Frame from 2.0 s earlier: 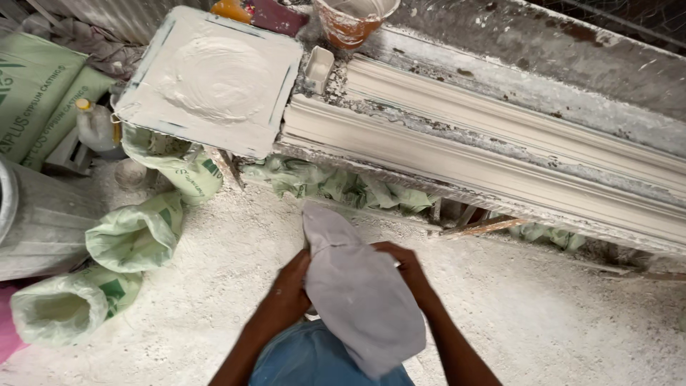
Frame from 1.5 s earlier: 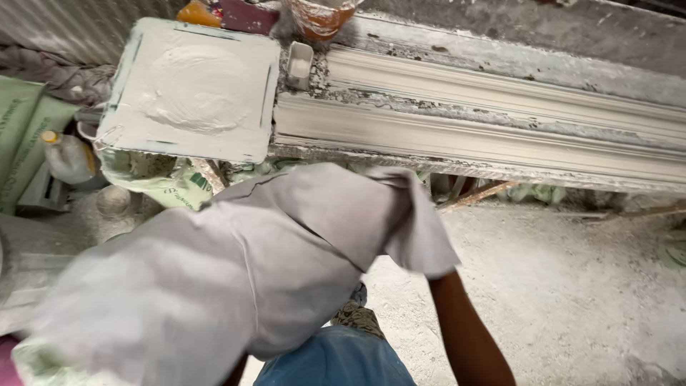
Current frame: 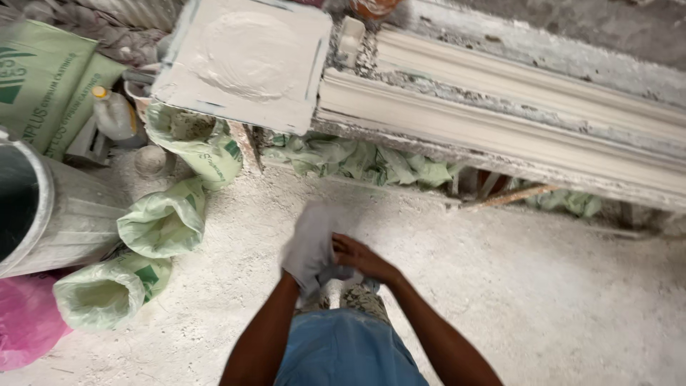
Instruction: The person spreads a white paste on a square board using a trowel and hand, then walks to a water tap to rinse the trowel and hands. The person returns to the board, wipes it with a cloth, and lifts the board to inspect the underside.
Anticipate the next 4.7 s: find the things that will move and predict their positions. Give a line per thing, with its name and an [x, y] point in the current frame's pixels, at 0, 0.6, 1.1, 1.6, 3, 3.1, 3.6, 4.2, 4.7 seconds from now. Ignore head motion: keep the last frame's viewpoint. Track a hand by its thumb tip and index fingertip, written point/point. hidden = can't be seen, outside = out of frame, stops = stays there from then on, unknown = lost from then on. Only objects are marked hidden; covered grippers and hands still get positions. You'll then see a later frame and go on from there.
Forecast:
grey cloth: [312, 247] [374, 271] [345, 256] [360, 245] [385, 225] [385, 223] [339, 222] [362, 212] [390, 202]
left hand: [342, 219]/[338, 203] [405, 280]/[406, 255] [369, 261]/[372, 242] [386, 229]/[383, 209] [386, 278]/[391, 249] [362, 272]/[365, 240] [348, 180]/[382, 156] [380, 229]/[390, 211] [379, 254]/[383, 232]
right hand: [335, 257]/[331, 234] [348, 252]/[332, 251] [401, 235]/[387, 233] [369, 242]/[367, 224] [437, 204]/[414, 181] [443, 209]/[419, 184] [408, 221]/[378, 197] [408, 207]/[392, 208] [431, 189]/[412, 185]

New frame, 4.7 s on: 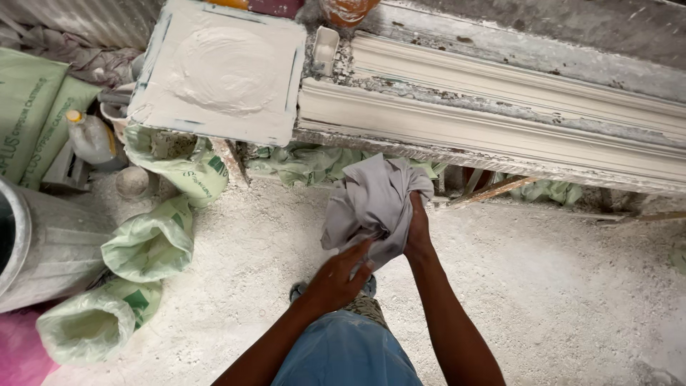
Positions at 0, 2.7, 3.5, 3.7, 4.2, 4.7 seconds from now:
grey cloth: [375, 206] outside hidden hidden hidden hidden
left hand: [368, 259]/[370, 236] outside [112, 106]/[108, 105] [129, 96]/[125, 93] [149, 86]/[153, 94] [150, 79]/[161, 98]
right hand: [415, 190]/[396, 187] [436, 83]/[424, 88] [321, 136]/[319, 151] [329, 145]/[324, 160] [324, 158]/[315, 168] [321, 138]/[302, 144]

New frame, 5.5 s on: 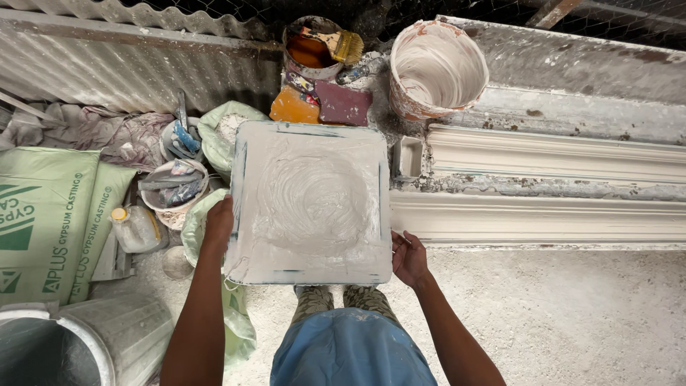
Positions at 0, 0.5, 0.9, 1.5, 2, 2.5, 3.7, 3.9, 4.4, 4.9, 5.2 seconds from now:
square plaster-filled mold board: [311, 203] [312, 203] [312, 205] [310, 220] [326, 247] [450, 341] [542, 342] [529, 322] [500, 298] [501, 285] [506, 269]
left hand: [229, 192]/[236, 198] [227, 188]/[234, 198] [217, 187]/[224, 201] [203, 215]/[220, 226] [203, 261]/[218, 259] [308, 341]/[325, 333] [475, 322]/[463, 327] [471, 309]/[461, 313] [461, 285]/[450, 293] [460, 268]/[458, 272] [458, 258]/[463, 264]
right hand: [404, 228]/[384, 229] [404, 225]/[385, 230] [403, 224]/[388, 229] [401, 236]/[389, 244] [424, 261]/[411, 260] [530, 350]/[520, 355] [587, 367]/[568, 370] [570, 336]/[557, 342] [529, 305]/[523, 310] [536, 285]/[535, 290] [544, 264]/[536, 266]

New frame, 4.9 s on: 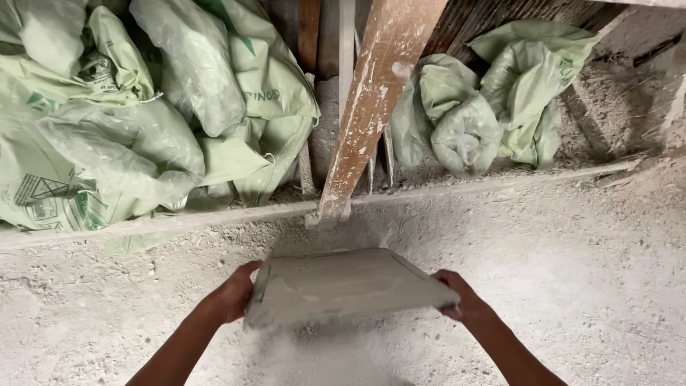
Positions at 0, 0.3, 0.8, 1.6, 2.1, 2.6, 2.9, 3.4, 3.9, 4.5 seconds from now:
square plaster-filled mold board: [345, 285] [341, 245] [335, 213] [328, 212] [328, 212] [328, 212] [328, 212] [328, 212] hidden hidden
left hand: [257, 264]/[271, 276] [248, 244]/[267, 256] [246, 205]/[257, 233] [252, 212]/[250, 209] [347, 289]/[324, 270] [383, 376]/[390, 354] unknown
right hand: [436, 275]/[434, 284] [429, 227]/[418, 234] [423, 199]/[411, 203] [406, 208]/[411, 203] [359, 315]/[349, 312] outside/[407, 287] outside/[206, 289] unknown

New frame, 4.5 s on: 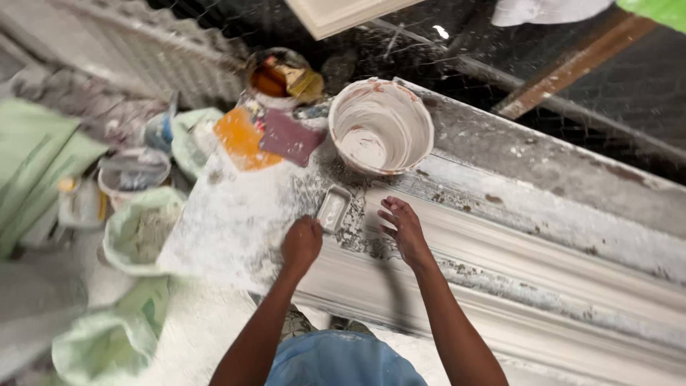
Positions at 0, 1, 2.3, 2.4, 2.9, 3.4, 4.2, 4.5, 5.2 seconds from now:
small white rectangular container: [333, 209] [332, 222] [302, 200] [291, 191] [227, 171] [171, 100] [204, 128] [208, 138] [203, 134]
plaster-coated orange bucket: [379, 128] [387, 135] [299, 201] [301, 201] [233, 173] [171, 96] [203, 122] [205, 138] [197, 125]
plaster-stained utility knife: [253, 112] [253, 112] [253, 112] [253, 112] [253, 112] [253, 112] [253, 112] [253, 112] [271, 131]
left hand: [318, 221]/[313, 226] [314, 223]/[310, 223] [293, 191]/[291, 192] [276, 176]/[278, 167] [169, 200]/[178, 208] [119, 132]/[135, 140] [187, 138]/[189, 146] [184, 147]/[188, 162] [265, 135]/[273, 123]
right hand: [394, 206]/[387, 201] [405, 183]/[400, 186] [351, 230]/[354, 236] [352, 231]/[355, 237] [297, 201]/[298, 208] [241, 116]/[241, 123] [356, 232]/[351, 236] [326, 230]/[326, 224] [334, 174]/[333, 162]

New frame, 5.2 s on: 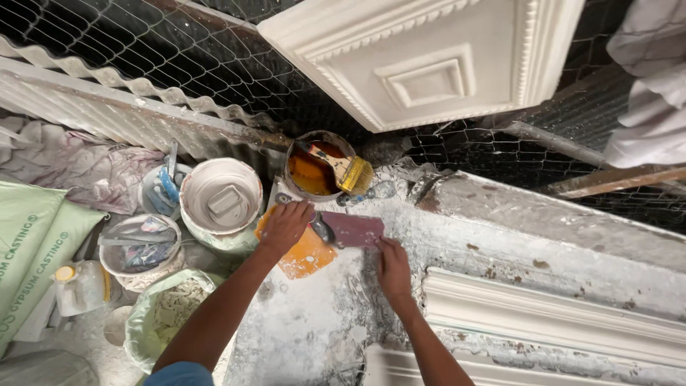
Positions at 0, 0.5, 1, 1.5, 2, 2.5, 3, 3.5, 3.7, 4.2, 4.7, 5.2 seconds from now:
flat maroon scraper: [352, 229] [347, 230] [311, 244] stops
plaster-stained utility knife: [315, 223] [274, 251] [244, 322] [232, 327] [298, 379] outside outside outside outside outside [348, 384] outside
left hand: [303, 219]/[310, 203] [263, 273]/[258, 260] [263, 337]/[247, 318] [235, 315]/[239, 310] [296, 383]/[294, 354] outside outside outside/[327, 385] outside/[326, 385] outside outside outside
right hand: [379, 253]/[378, 240] [362, 258]/[364, 249] [321, 293]/[319, 275] [377, 317]/[379, 303] [392, 360]/[388, 344] [357, 385]/[350, 356] [347, 361]/[338, 352] [329, 352]/[327, 343] [345, 353]/[342, 357] [352, 351]/[337, 341] [354, 353]/[339, 336] [353, 361]/[341, 339]

